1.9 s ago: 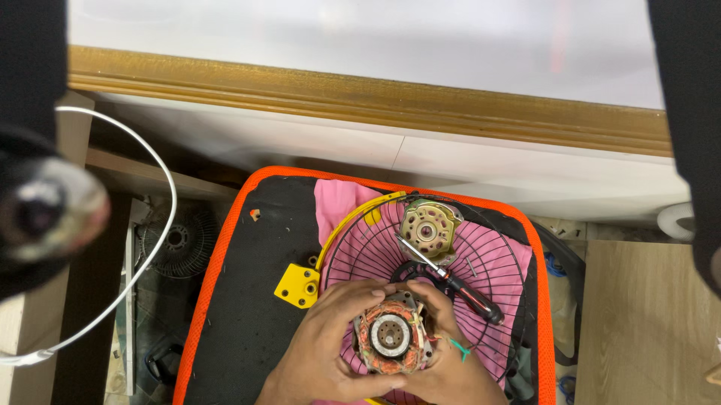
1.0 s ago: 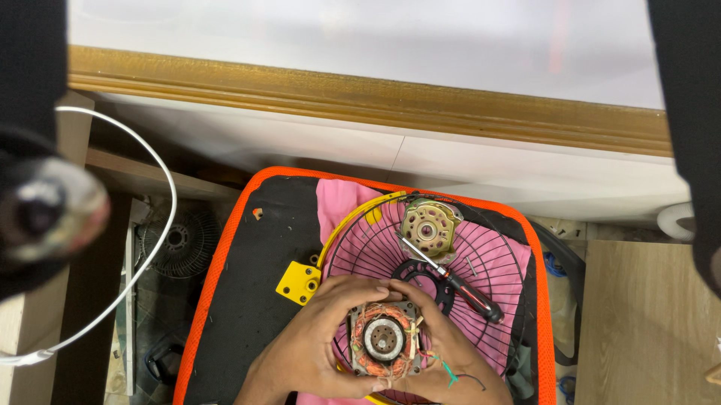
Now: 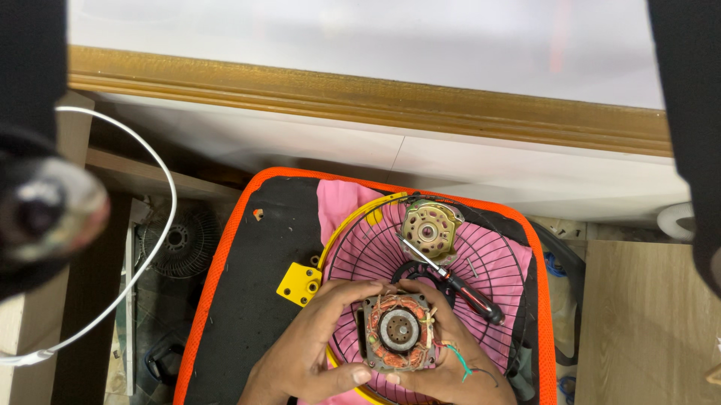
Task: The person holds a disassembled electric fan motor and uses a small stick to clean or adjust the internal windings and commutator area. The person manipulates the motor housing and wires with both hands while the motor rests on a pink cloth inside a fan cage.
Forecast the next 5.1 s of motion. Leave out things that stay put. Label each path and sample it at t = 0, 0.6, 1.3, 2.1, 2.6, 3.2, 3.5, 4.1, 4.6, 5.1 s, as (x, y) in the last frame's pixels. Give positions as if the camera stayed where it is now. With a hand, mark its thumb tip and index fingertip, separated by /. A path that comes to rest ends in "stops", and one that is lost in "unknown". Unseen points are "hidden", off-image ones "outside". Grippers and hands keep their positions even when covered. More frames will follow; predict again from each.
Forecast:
left hand: (365, 374)/(372, 286) (395, 384)/(384, 280) (372, 356)/(383, 292) (381, 357)/(382, 296) (385, 360)/(380, 296) (383, 374)/(383, 291) (382, 372)/(384, 289) (392, 370)/(384, 282) (381, 370)/(383, 285) (383, 368)/(384, 279)
right hand: (391, 378)/(405, 284) (392, 381)/(413, 287) (389, 365)/(412, 279) (442, 336)/(422, 289) (442, 325)/(423, 287) (431, 335)/(417, 289) (428, 347)/(416, 289) (436, 360)/(434, 301) (418, 366)/(416, 288) (413, 368)/(424, 287)

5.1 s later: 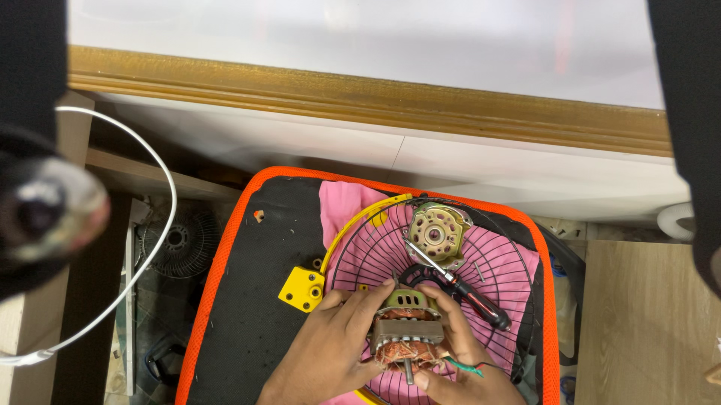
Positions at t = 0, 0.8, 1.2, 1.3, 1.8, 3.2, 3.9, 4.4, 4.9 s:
left hand: (386, 370)/(386, 281) (396, 372)/(395, 292) (399, 374)/(400, 309) (399, 374)/(397, 308) (393, 369)/(395, 305) (392, 363)/(383, 301) (394, 363)/(389, 303) (391, 372)/(393, 309) (394, 368)/(398, 303)
right hand: (417, 370)/(427, 288) (414, 354)/(418, 290) (417, 353)/(419, 291) (418, 354)/(420, 292) (421, 359)/(420, 293) (420, 373)/(424, 295) (427, 369)/(427, 298) stops

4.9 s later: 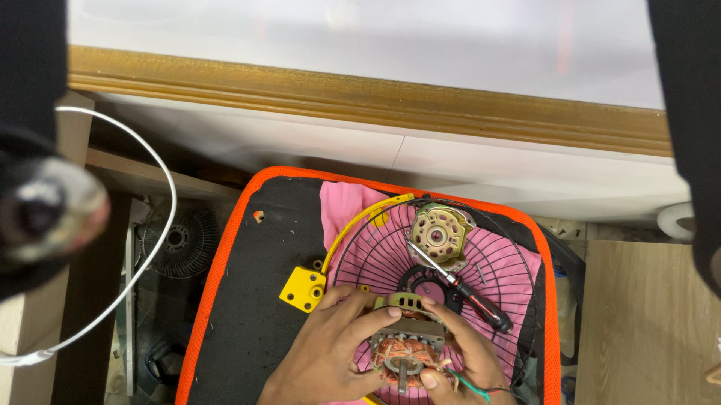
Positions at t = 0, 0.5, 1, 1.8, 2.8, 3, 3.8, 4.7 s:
fan motor with copper windings: (407, 337) (406, 339) (405, 332) (404, 334) (400, 329) (398, 329) (391, 342) (385, 331)
left hand: (394, 370)/(398, 304) (393, 388)/(380, 283) (392, 369)/(386, 284) (393, 368)/(389, 292) (385, 353)/(385, 290) (385, 351)/(384, 288) (393, 377)/(395, 300) (393, 353)/(385, 299)
right hand: (426, 372)/(430, 304) (425, 370)/(425, 303) (414, 364)/(423, 292) (419, 352)/(422, 297) (411, 357)/(410, 294) (410, 357)/(411, 294) (402, 382)/(405, 311) (411, 381)/(412, 298)

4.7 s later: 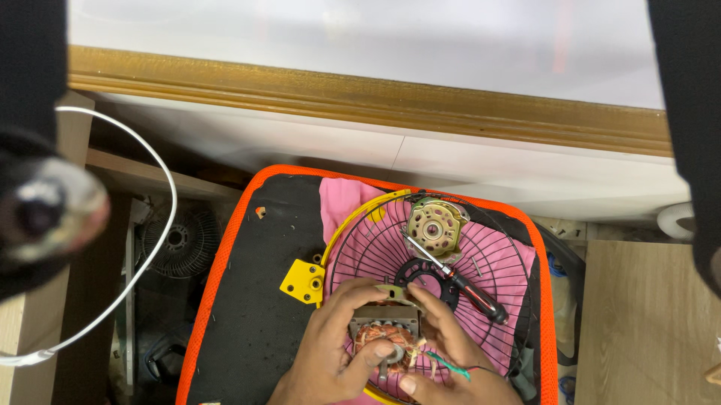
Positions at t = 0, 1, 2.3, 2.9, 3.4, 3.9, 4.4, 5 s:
fan motor with copper windings: (385, 326) (377, 289) (380, 288) (374, 268) (371, 264) (372, 266) (373, 272) (372, 263)
perforated metal motor end cover: (434, 227) (434, 227) (420, 324) (437, 358) (406, 349) (417, 325) (409, 340) (409, 337)
left hand: (393, 347)/(385, 294) (394, 321)/(374, 272) (368, 331)/(374, 275) (350, 303)/(379, 273) (348, 299)/(384, 280) (385, 304)/(384, 267) (357, 288)/(356, 265) (361, 298)/(357, 263)
right hand: (411, 376)/(413, 294) (443, 290)/(449, 252) (468, 308)/(438, 301) (466, 316)/(455, 317) (431, 323)/(419, 283) (425, 295)/(422, 282) (403, 307)/(416, 275) (386, 317)/(413, 283)

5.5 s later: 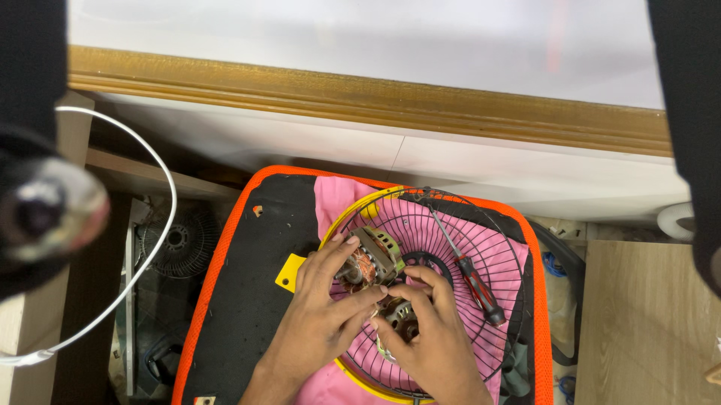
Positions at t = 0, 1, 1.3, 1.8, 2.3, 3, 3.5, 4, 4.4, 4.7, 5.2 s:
left hand: (373, 314)/(382, 293) (375, 306)/(380, 296) (376, 308)/(380, 296) (380, 301)/(378, 293) (381, 303)/(378, 289) (366, 303)/(381, 286) (366, 305)/(378, 287) (365, 302)/(380, 288) (363, 305)/(380, 291) (370, 307)/(383, 292) (365, 301)/(378, 288)
right hand: (374, 325)/(393, 289) (393, 308)/(400, 301) (403, 317)/(402, 306) (401, 309)/(400, 292) (389, 311)/(396, 293) (407, 313)/(411, 305) (375, 316)/(394, 289) (386, 306)/(398, 296) (388, 309)/(399, 307) (392, 312)/(401, 308) (393, 317)/(405, 304)

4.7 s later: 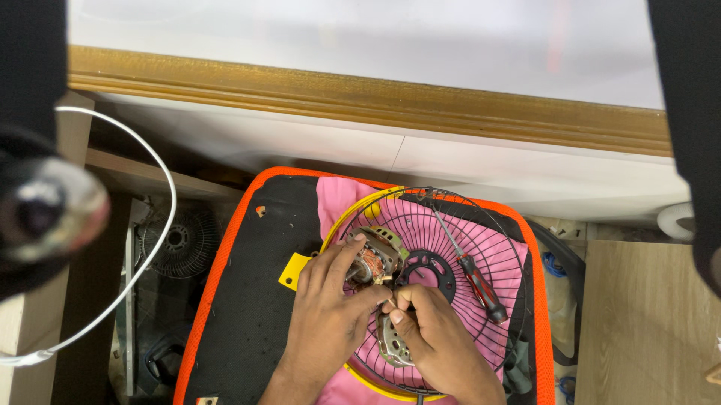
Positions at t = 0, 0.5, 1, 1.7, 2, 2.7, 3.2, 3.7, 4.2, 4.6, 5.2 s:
left hand: (371, 307)/(385, 293) (366, 301)/(380, 288) (363, 300)/(380, 287) (367, 301)/(380, 290) (367, 300)/(380, 290) (371, 302)/(383, 291) (371, 298)/(378, 289) (372, 298)/(379, 290) (379, 295)/(380, 287) (380, 295)/(379, 289) (372, 298)/(380, 292)
right hand: (393, 313)/(402, 308) (394, 317)/(406, 305) (387, 315)/(404, 308) (393, 317)/(409, 311) (396, 314)/(412, 311) (396, 317)/(405, 316) (423, 323)/(408, 313) (392, 311)/(399, 292) (394, 306)/(400, 291) (407, 298)/(410, 295) (401, 315)/(406, 308)

